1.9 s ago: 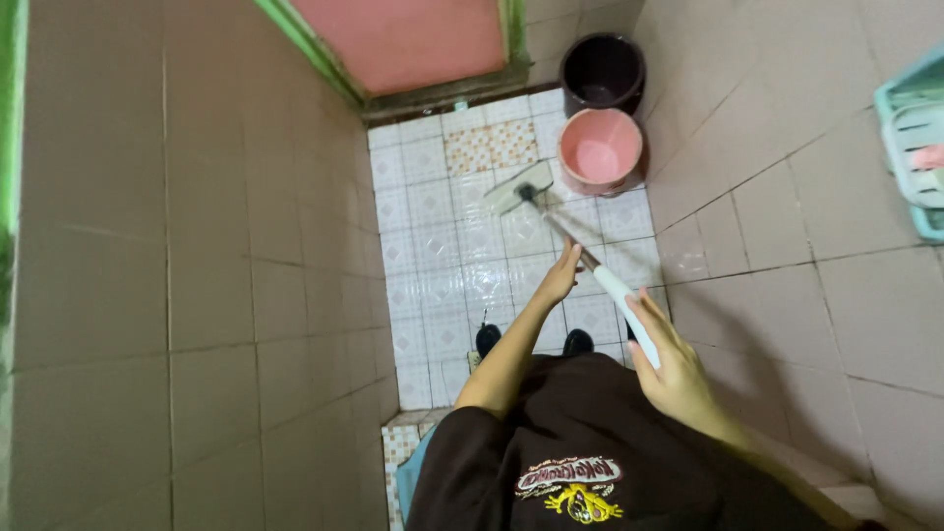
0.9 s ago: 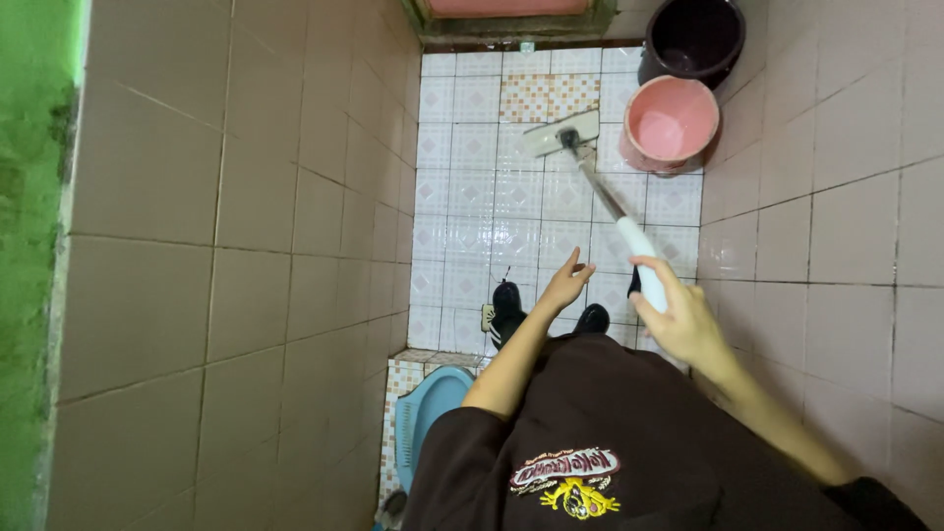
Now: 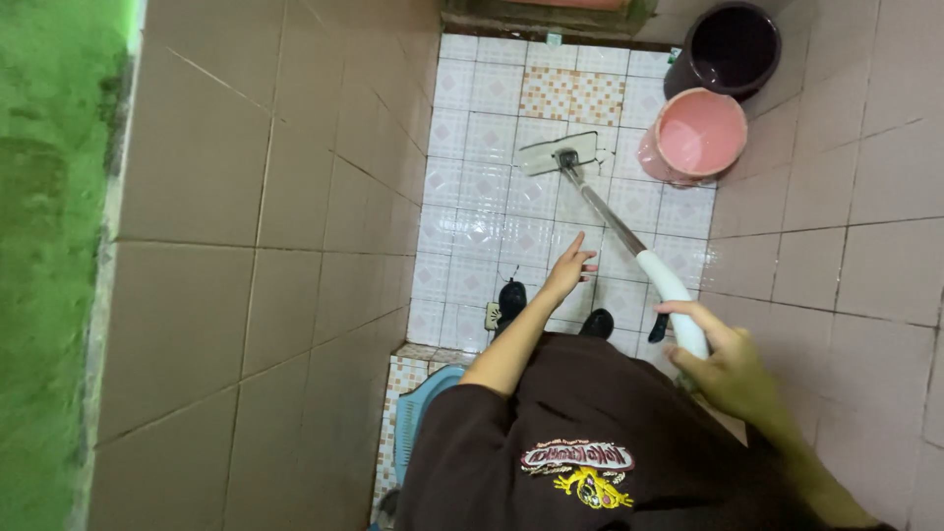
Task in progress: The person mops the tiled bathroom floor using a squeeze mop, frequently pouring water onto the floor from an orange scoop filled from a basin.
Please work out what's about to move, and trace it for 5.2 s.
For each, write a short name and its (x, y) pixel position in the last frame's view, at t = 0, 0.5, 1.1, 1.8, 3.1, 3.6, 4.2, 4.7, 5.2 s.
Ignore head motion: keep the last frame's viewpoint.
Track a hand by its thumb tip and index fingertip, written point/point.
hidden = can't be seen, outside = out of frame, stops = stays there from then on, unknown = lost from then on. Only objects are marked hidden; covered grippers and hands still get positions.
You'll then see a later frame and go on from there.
flat mop with metal pole and pale green grip: (621, 232) (584, 168) (546, 218) (514, 180) (505, 222) (568, 205) (732, 260) (746, 233) (699, 189)
left hand: (586, 251)/(583, 233) (572, 259)/(570, 237) (539, 251)/(508, 215) (516, 234)/(480, 209) (529, 221)/(546, 220) (563, 223)/(567, 216) (720, 253)/(727, 261) (707, 249)/(683, 229) (615, 251)/(618, 248)
right hand: (668, 349)/(660, 311) (606, 281)/(604, 251) (601, 331)/(595, 313) (553, 286)/(550, 274) (575, 340)/(558, 295) (628, 305)/(606, 256) (828, 378)/(834, 331) (758, 318)/(771, 285) (726, 288)/(721, 248)

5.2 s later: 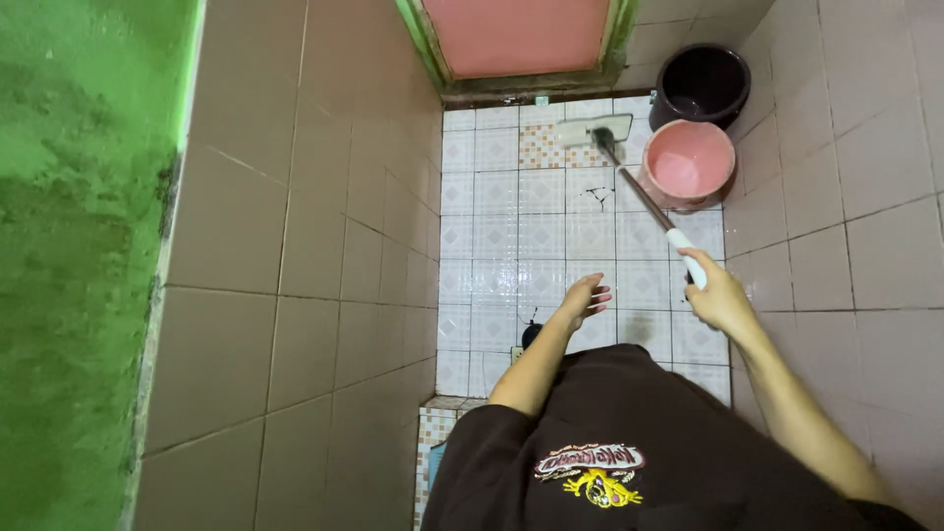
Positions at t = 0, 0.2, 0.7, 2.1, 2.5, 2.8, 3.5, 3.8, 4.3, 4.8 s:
flat mop with metal pole and pale green grip: (649, 204) (619, 222) (565, 172) (548, 84) (551, 35) (540, 35) (549, 198) (577, 187) (633, 116) (653, 171)
left hand: (599, 274)/(604, 271) (574, 272)/(584, 270) (533, 272)/(539, 267) (554, 77)/(556, 68) (558, 22)/(564, 17) (535, 23)/(543, 18) (519, 125)/(535, 142) (524, 88)/(553, 119) outside/(631, 14) (599, 86)/(636, 114)
right hand: (693, 289)/(682, 253) (670, 304)/(657, 266) (583, 258)/(587, 225) (542, 108)/(539, 77) (540, 46)/(546, 40) (529, 48)/(541, 49) (575, 192)/(567, 197) (593, 217)/(598, 228) (629, 159)/(634, 160) (620, 190)/(641, 188)

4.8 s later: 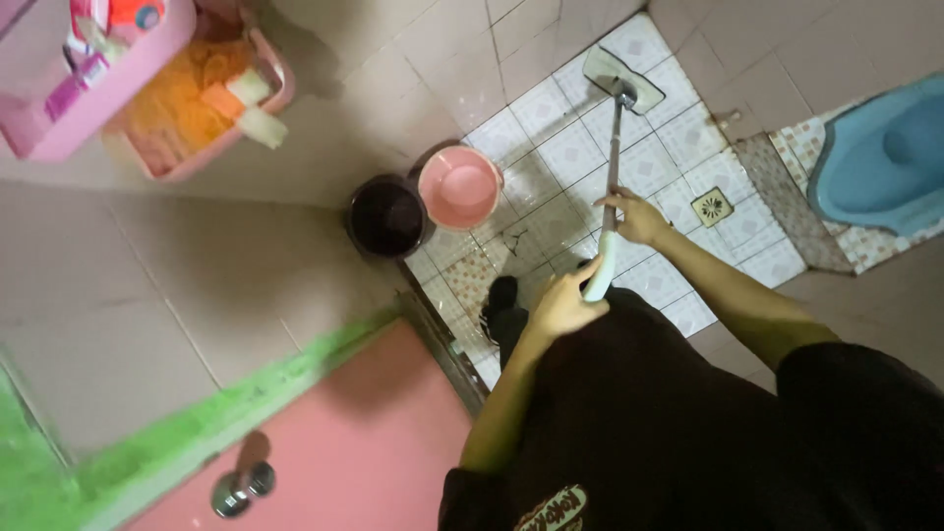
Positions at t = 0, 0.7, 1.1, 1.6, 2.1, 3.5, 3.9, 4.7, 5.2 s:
flat mop with metal pole and pale green grip: (611, 199) (564, 291) (639, 387) (690, 398) (645, 386) (554, 313) (572, 324) (528, 331) (588, 324)
left hand: (605, 304)/(602, 250) (507, 399)/(536, 344) (553, 468)/(595, 428) (595, 460)/(627, 432) (579, 447)/(606, 411) (542, 363)/(551, 319) (571, 376)/(577, 343) (551, 430)/(549, 395) (606, 376)/(619, 350)
right hand: (610, 220)/(596, 202) (525, 317)/(541, 317) (585, 393)/(599, 394) (628, 399)/(642, 398) (594, 386)/(604, 381) (539, 313)/(536, 303) (552, 325)/(553, 314) (521, 358)/(517, 335) (604, 375)/(586, 364)

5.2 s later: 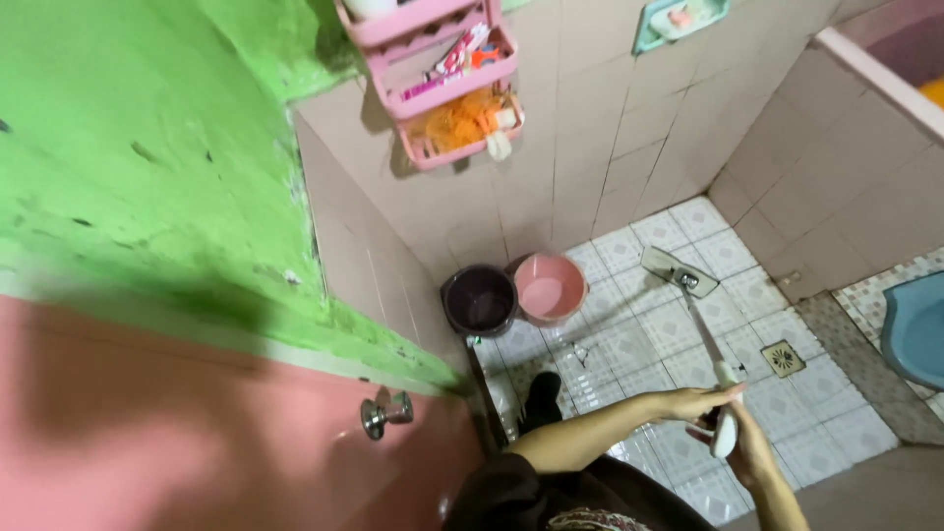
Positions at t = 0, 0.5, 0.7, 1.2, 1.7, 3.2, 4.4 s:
flat mop with metal pole and pale green grip: (712, 351) (685, 358) (679, 349) (695, 312) (689, 256) (725, 296) (869, 512)
left hand: (734, 400)/(740, 386) (682, 356)/(683, 348) (675, 364)/(676, 364) (685, 328)/(686, 331) (669, 283)/(670, 289) (727, 354)/(717, 352) outside
right hand: (733, 396)/(707, 396) (686, 409)/(675, 403) (685, 406)/(678, 392) (709, 366)/(728, 356) (684, 306)/(706, 294) (737, 369)/(754, 352) outside

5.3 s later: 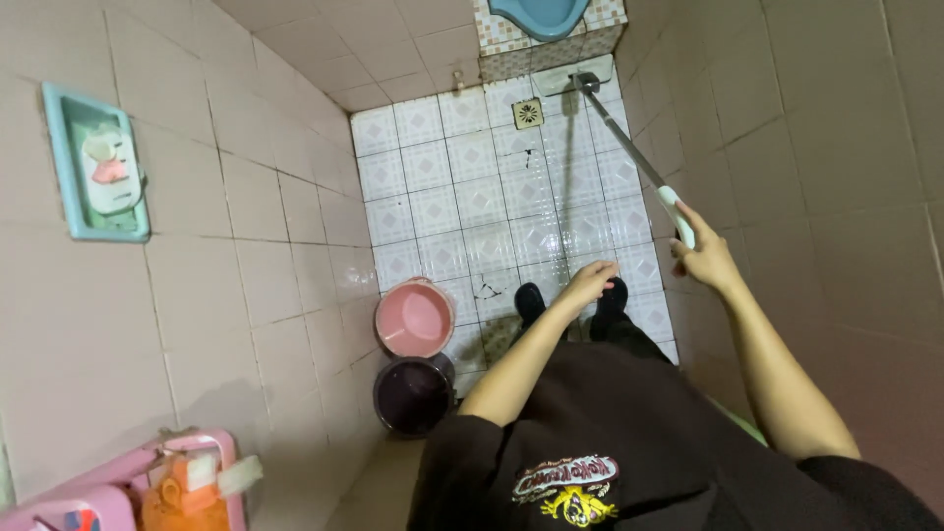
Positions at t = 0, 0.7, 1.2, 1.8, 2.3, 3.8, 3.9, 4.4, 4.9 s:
flat mop with metal pole and pale green grip: (642, 162) (651, 296) (633, 337) (586, 327) (530, 210) (437, 279) (443, 266) (447, 231) (446, 291)
left hand: (615, 265)/(616, 265) (624, 290)/(653, 298) (624, 320)/(643, 332) (575, 304)/(586, 306) (517, 299)/(524, 297) (484, 271)/(493, 266) (479, 272)/(487, 268) (473, 280)/(487, 275) (482, 272)/(492, 275)
right hand: (674, 246)/(679, 204) (692, 384)/(677, 327) (706, 473)/(680, 416) (626, 421)/(622, 383) (556, 280)/(557, 247) (493, 369)/(486, 323) (490, 349)/(486, 300) (481, 299)/(480, 256) (465, 389)/(446, 335)

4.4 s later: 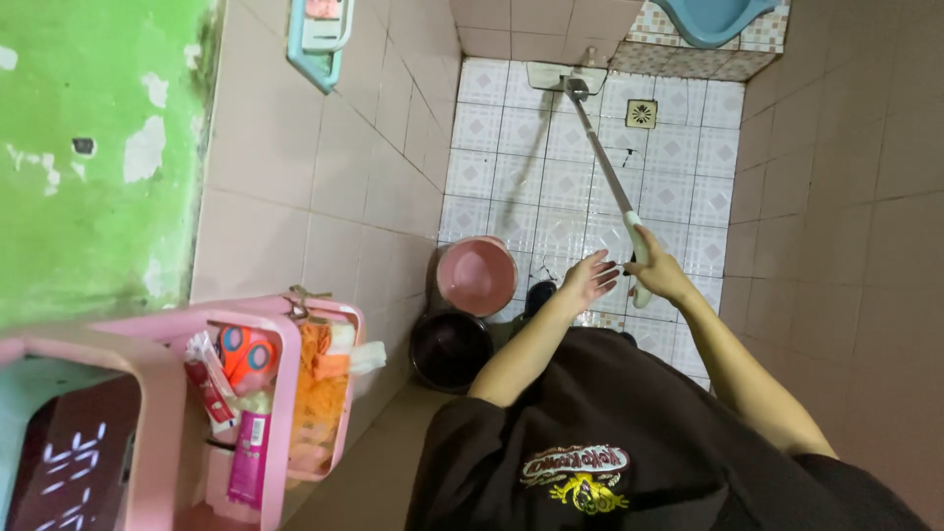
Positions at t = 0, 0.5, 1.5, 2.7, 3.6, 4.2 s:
flat mop with metal pole and pale green grip: (615, 187) (605, 246) (570, 242) (602, 175) (823, 351) (924, 364)
left hand: (603, 248)/(610, 248) (620, 242)/(628, 248) (582, 244)/(579, 236) (555, 219)/(564, 221) (773, 316)/(769, 320) (787, 342)/(774, 335)
right hand: (629, 267)/(637, 224) (655, 343)/(636, 284) (626, 319)/(621, 275) (641, 247)/(643, 202) outside (927, 453)/(930, 420)

